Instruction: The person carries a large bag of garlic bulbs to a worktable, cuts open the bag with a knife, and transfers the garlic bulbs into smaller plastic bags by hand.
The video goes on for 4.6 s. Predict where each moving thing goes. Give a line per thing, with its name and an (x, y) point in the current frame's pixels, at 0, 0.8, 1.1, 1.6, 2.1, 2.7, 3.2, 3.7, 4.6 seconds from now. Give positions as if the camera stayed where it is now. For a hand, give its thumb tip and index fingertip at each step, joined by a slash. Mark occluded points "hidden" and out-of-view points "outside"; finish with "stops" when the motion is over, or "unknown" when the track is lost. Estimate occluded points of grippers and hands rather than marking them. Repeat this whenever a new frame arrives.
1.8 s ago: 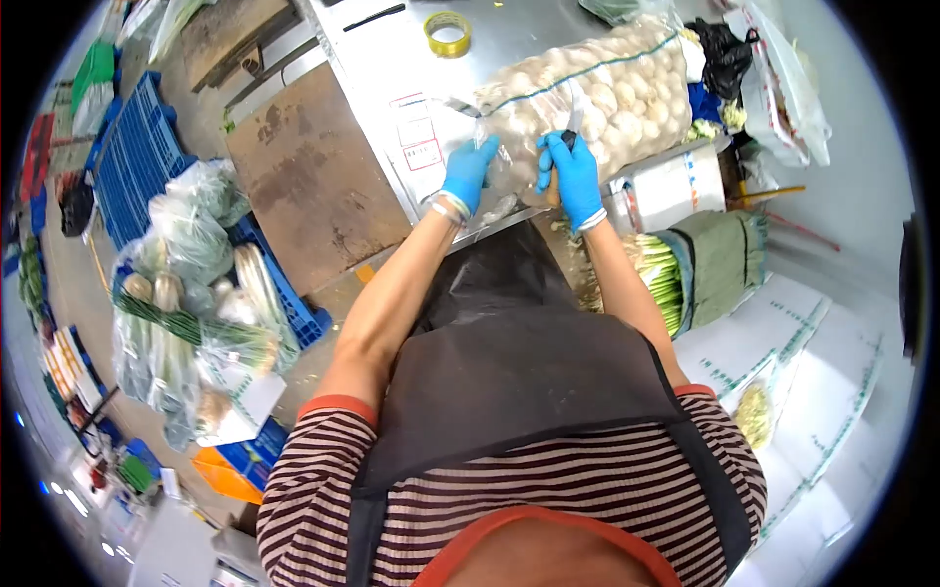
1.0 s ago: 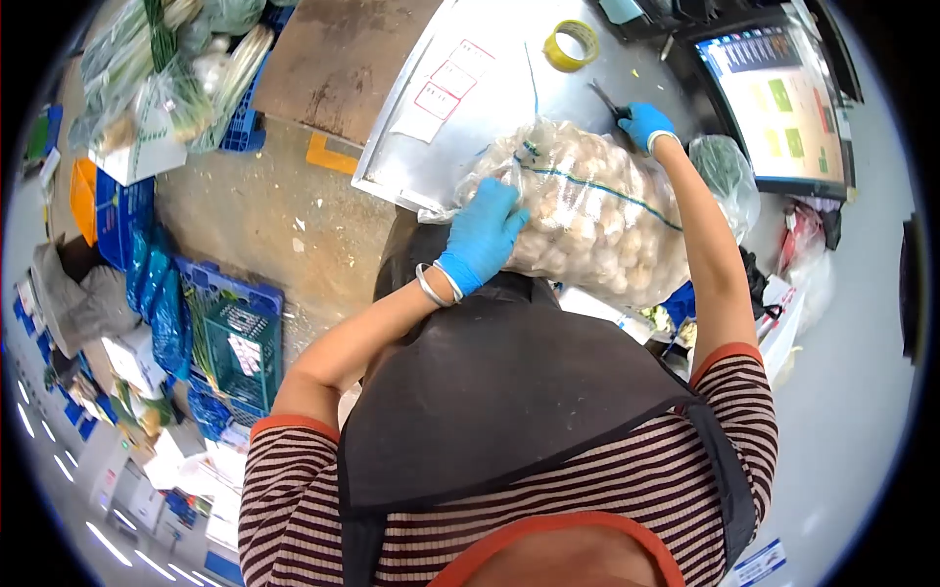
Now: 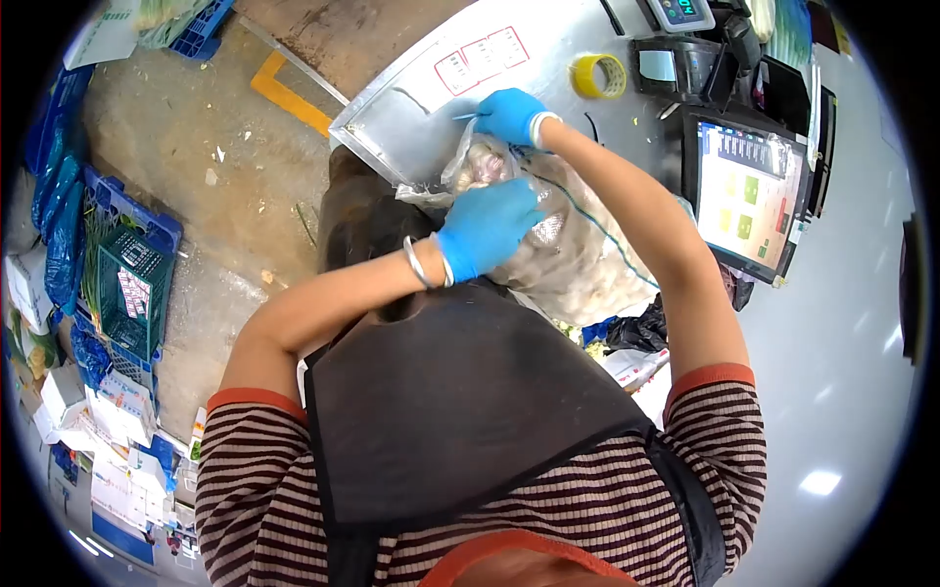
large clear sack of garlic: (558, 238) (556, 249) (562, 238) (546, 223) (553, 204) (546, 229) (570, 240) (540, 227) (544, 218)
strip of red and white labels: (473, 63) (473, 63) (473, 63) (471, 65) (544, 13) stops
single white garlic bulb: hidden hidden hidden hidden hidden hidden (488, 157) (428, 168) (434, 156)
left hand: (542, 217)/(527, 214) (502, 150)/(511, 146) (509, 157)/(522, 147) (508, 168)/(517, 159) (505, 207)/(512, 155) (480, 215)/(472, 204) (561, 254)/(551, 249) (433, 175)/(423, 157) (427, 175)/(423, 171)
right hand: (476, 124)/(479, 121) (542, 171)/(536, 165) (562, 110)/(546, 108) (530, 50)/(559, 32) (582, 7)/outside (445, 174)/(445, 175) (452, 113)/(453, 113) (459, 131)/(461, 120) (517, 214)/(502, 206)

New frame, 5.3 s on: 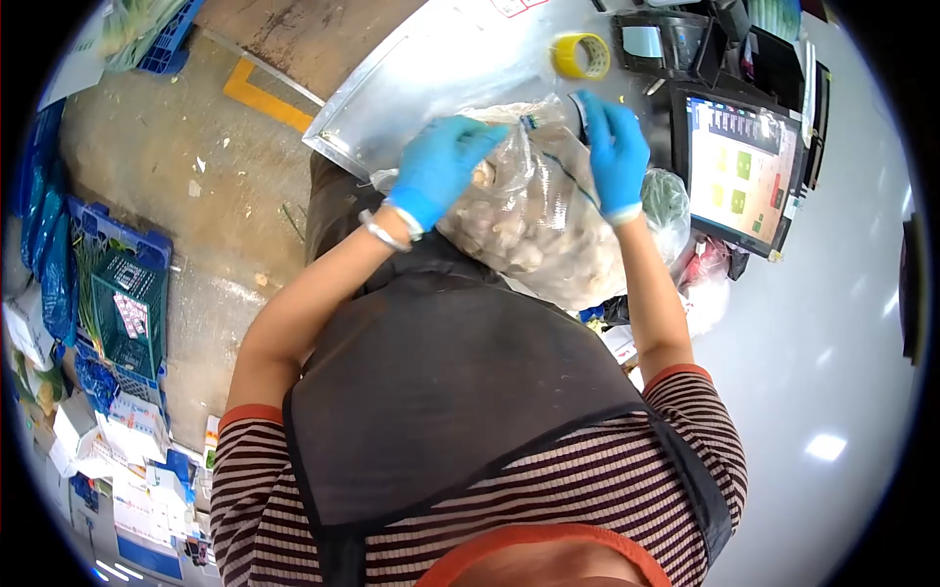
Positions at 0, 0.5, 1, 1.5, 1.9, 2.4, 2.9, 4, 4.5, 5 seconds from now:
curved knife with wooden handle: (582, 123) (571, 123) (525, 120) (534, 145) (538, 157) (591, 97) (620, 107) hidden hidden hidden
left hand: (493, 141)/(480, 137) (507, 140)/(502, 141) (512, 144)/(509, 147) (506, 139)/(509, 142) (514, 148)/(514, 151) (486, 112)/(494, 106) (417, 197)/(407, 182) (404, 213)/(391, 202) stops
right hand: (576, 127)/(584, 111) (574, 133)/(583, 131) (544, 134)/(549, 127) (544, 159)/(549, 151) (552, 172)/(561, 164) (589, 130)/(589, 126) (616, 118)/(615, 101) (397, 209)/(408, 211) (399, 230)/(404, 230) (393, 248)/(395, 245)

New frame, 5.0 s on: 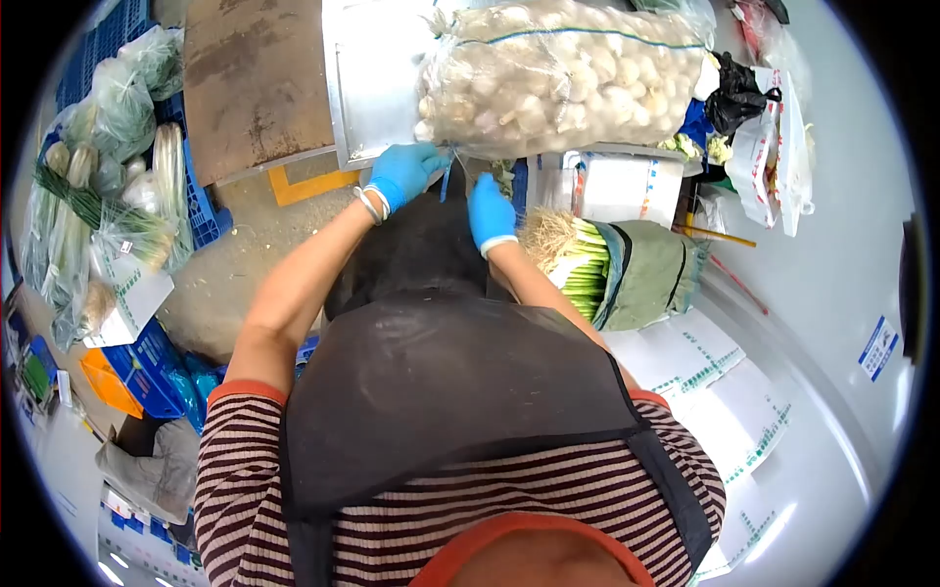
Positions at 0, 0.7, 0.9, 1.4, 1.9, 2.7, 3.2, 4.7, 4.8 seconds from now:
large clear sack of garlic: (561, 81) (564, 81) (569, 71) (558, 61) (562, 71) (557, 65) stops
small white plastic bag: hidden hidden hidden hidden hidden (622, 150) hidden (553, 136) (525, 101)
left hand: (447, 159)/(440, 159) (425, 177)/(396, 134) (463, 129)/(408, 78) (454, 79)/(410, 64) (463, 80)/(438, 77) (438, 114)/(392, 79) (604, 202)/(620, 156) (421, 241)/(334, 147) (423, 227)/(356, 157)
right hand: (479, 191)/(480, 188) (494, 180)/(503, 171) (503, 134)/(517, 131) outside (673, 53)/(686, 42) (603, 150)/(602, 147) (606, 149)/(603, 150) (548, 101)/(532, 124) (431, 103)/(454, 124)

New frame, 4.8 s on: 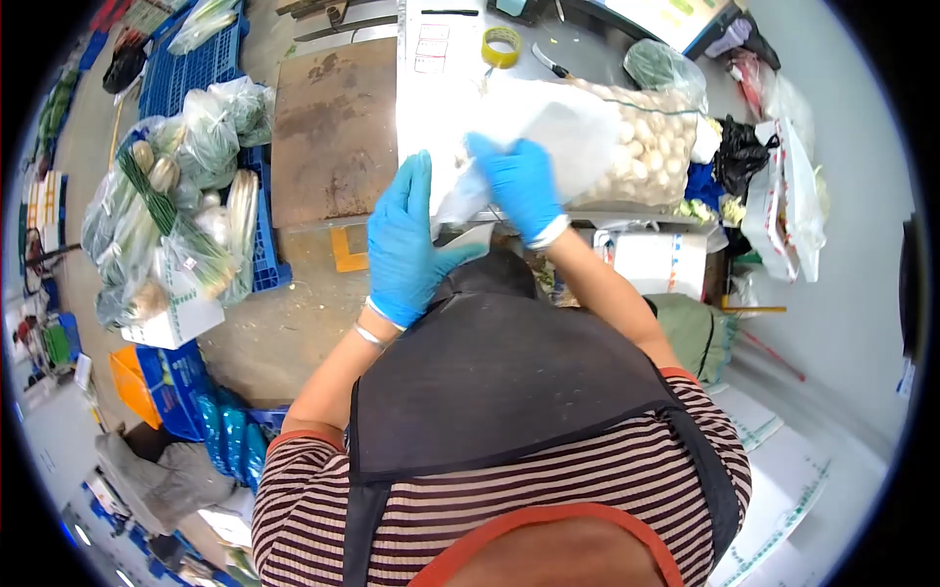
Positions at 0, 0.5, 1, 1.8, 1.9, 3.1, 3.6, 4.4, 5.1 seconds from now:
small white plastic bag: (529, 147) (331, 192) (380, 157) (387, 91) (388, 93) (458, 134) (476, 143) (499, 124) (482, 141)
left hand: (460, 225)/(422, 165) (322, 225)/(340, 218) (345, 260)/(353, 252) (344, 192)/(324, 176) (343, 197)/(324, 185) (510, 199)/(506, 198) (554, 193)/(533, 177) (568, 169)/(552, 158) (571, 172)/(567, 167)
right hand: (469, 145)/(486, 166) (335, 249)/(350, 247) (422, 60)/(430, 63) (439, 8)/outside (444, 8)/outside (510, 75)/(504, 78) (515, 86)/(508, 88) (559, 74)/(551, 86) (582, 104)/(578, 113)

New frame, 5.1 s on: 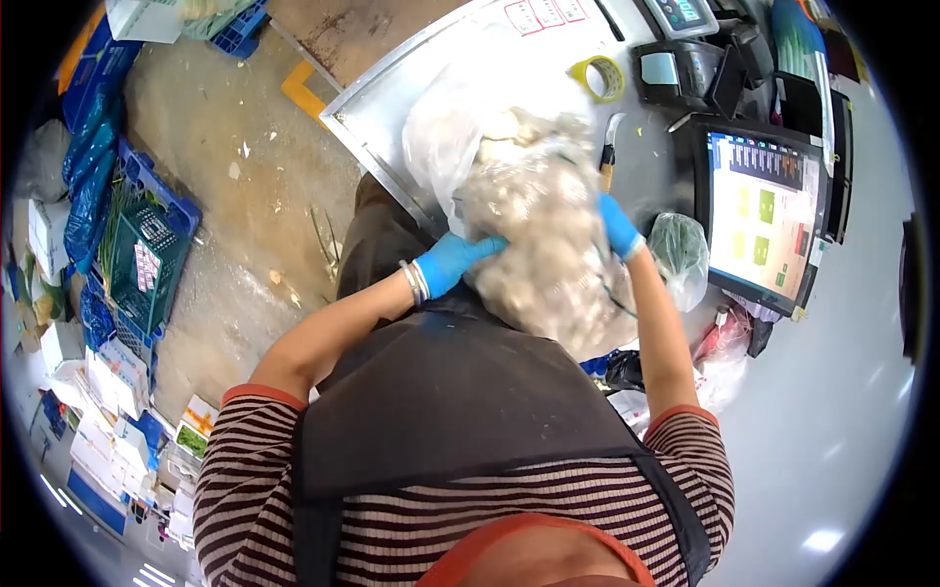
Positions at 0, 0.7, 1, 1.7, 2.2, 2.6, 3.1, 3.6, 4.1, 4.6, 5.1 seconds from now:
large clear sack of garlic: (546, 242) (528, 245) (534, 254) (524, 252) (513, 253) (513, 253) (535, 262) (544, 253) (545, 273) stops
small white plastic bag: (470, 125) (442, 125) (436, 129) (459, 123) (437, 136) (462, 147) (472, 145) (482, 152) (476, 136) (480, 127) (447, 113)
left hand: (495, 244)/(500, 233) (457, 229)/(471, 225) (473, 235)/(479, 230) (460, 230)/(467, 218) (414, 216)/(428, 225) (437, 242)/(431, 242) (475, 235)/(491, 230) (480, 248)/(493, 225) (446, 247)/(456, 257) (422, 239)/(426, 254) (412, 196)/(435, 194)
right hand: (588, 200)/(577, 199) (567, 170)/(561, 161) (521, 187)/(537, 172) (583, 105)/(582, 86) (510, 128)/(516, 113) (593, 152)/(590, 140) (578, 178)/(559, 166) (585, 190)/(569, 181) (592, 172)/(576, 177) (631, 98)/(607, 105) (566, 147)/(597, 131)

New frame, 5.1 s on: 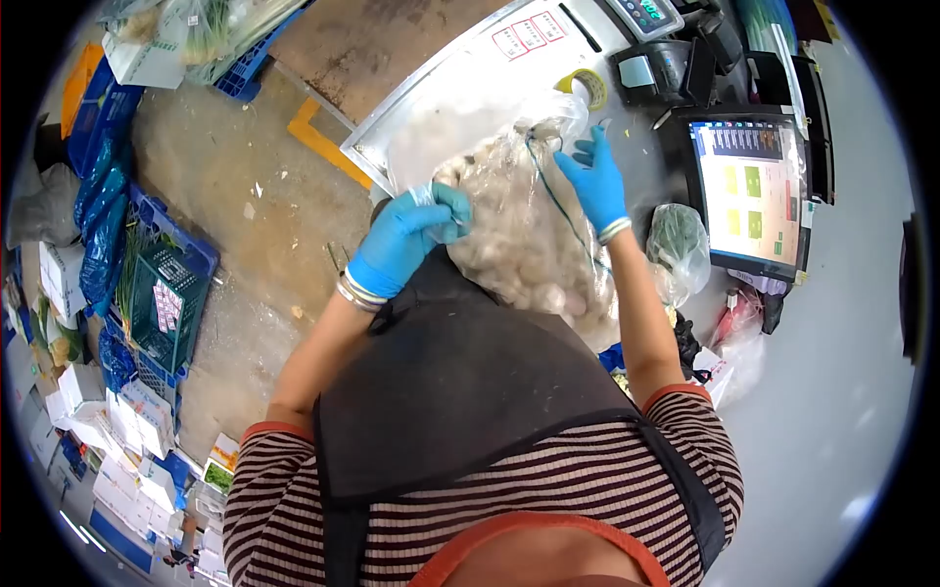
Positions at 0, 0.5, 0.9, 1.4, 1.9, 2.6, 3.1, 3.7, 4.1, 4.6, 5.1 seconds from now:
large clear sack of garlic: (532, 235) (536, 245) (549, 246) (540, 246) (554, 253) (547, 226) (530, 117) stops
small white plastic bag: (463, 135) (467, 139) (464, 142) (453, 148) (474, 125) outside outside outside outside outside outside
left hand: (442, 204)/(460, 202) (419, 171)/(448, 156) (432, 178)/(462, 172) (421, 188)/(443, 170) (370, 13)/outside unknown
right hand: (561, 154)/(586, 137) (595, 194)/(586, 197) (622, 228)/(612, 212) (587, 182)/(582, 189) (617, 197)/(605, 194) (545, 154)/(541, 164) outside outside/(617, 14) (585, 1)/(624, 2) outside outside

